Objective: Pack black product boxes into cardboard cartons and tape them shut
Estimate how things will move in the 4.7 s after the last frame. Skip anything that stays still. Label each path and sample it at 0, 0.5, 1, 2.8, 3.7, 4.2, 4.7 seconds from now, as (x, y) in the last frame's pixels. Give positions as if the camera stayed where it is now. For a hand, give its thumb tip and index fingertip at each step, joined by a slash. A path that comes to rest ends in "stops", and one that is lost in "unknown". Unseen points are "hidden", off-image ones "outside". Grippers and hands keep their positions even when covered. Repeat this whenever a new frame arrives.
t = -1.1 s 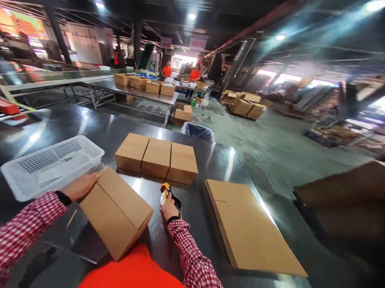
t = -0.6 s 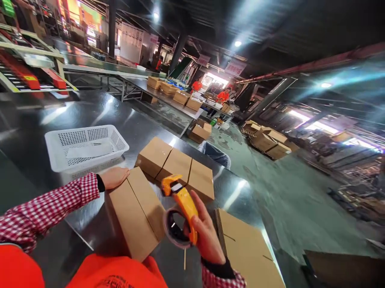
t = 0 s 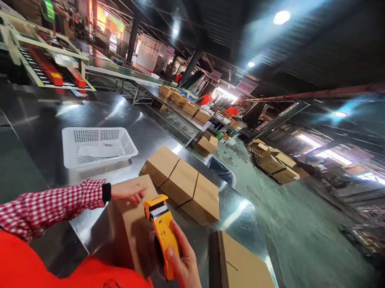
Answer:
brown cardboard carton: (132, 228) (132, 228) (132, 228) (142, 206) (157, 215) (155, 229) (153, 239)
orange tape dispenser: (164, 236) (162, 232) (154, 216) (157, 219) (172, 228) (179, 246) outside
left hand: (150, 183)/(147, 193) (158, 200)/(152, 208) (138, 154)/(133, 159) (163, 205)/(148, 204) (165, 196)/(159, 198) unknown
right hand: (169, 249)/(170, 224) (167, 241)/(165, 218) (156, 218)/(157, 202) (161, 235)/(157, 213) (180, 241)/(171, 220) (183, 255)/(171, 229) outside

